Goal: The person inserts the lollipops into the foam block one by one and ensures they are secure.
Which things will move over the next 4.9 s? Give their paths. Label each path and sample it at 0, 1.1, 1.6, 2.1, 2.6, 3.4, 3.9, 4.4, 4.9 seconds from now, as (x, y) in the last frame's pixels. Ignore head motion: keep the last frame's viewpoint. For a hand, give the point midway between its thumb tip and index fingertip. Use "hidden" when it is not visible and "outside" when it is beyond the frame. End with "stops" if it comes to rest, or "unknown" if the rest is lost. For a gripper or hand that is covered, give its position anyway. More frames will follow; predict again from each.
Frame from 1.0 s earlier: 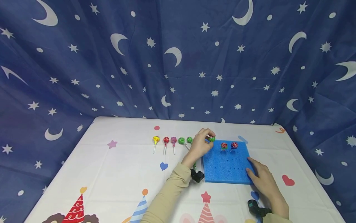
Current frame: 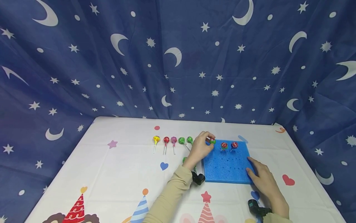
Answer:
left hand: (213, 141) (209, 141) (205, 145) (199, 150) (192, 154) (187, 158) (187, 160) stops

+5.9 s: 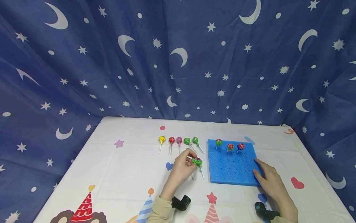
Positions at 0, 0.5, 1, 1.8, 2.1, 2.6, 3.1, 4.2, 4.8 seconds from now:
green lollipop: (195, 160) (203, 163) (215, 167) (230, 161) (236, 160) (240, 155) stops
left hand: (195, 161) (203, 163) (216, 168) (231, 162) (236, 160) (239, 155) (240, 153) stops

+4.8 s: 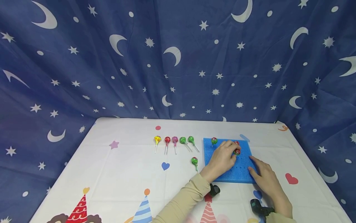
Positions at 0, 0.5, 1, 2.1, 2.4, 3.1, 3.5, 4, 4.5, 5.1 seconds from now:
left hand: (237, 151) (236, 152) (235, 152) (210, 153) (202, 154) (195, 157) (194, 158) (194, 159) (195, 160) (195, 162)

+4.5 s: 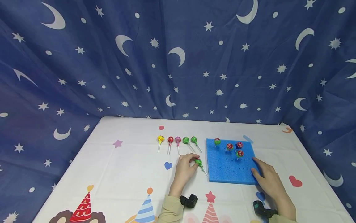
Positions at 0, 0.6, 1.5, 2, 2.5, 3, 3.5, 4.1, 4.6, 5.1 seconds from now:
green lollipop: (199, 162) (198, 164) (198, 160) (202, 159) (215, 156) (220, 152) (226, 150) (229, 149) stops
left hand: (198, 160) (198, 163) (199, 160) (205, 159) (217, 156) (222, 153) (228, 150) (230, 149) stops

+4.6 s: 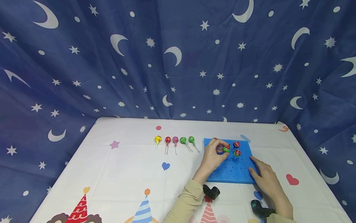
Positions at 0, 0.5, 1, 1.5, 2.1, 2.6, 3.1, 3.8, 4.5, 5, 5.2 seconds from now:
left hand: (228, 150) (228, 151) (228, 150) (227, 152) (225, 150) (219, 150) (208, 146) (189, 142) (170, 137) (161, 132) (158, 132)

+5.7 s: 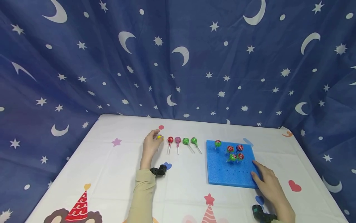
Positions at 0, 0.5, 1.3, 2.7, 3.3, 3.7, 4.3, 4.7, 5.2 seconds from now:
yellow lollipop: (159, 138) (160, 138) (161, 137) (179, 138) (187, 140) (192, 142) (200, 143) (205, 145) (212, 149)
left hand: (161, 134) (161, 135) (162, 136) (180, 137) (188, 140) (194, 142) (202, 144) (206, 146) (213, 149)

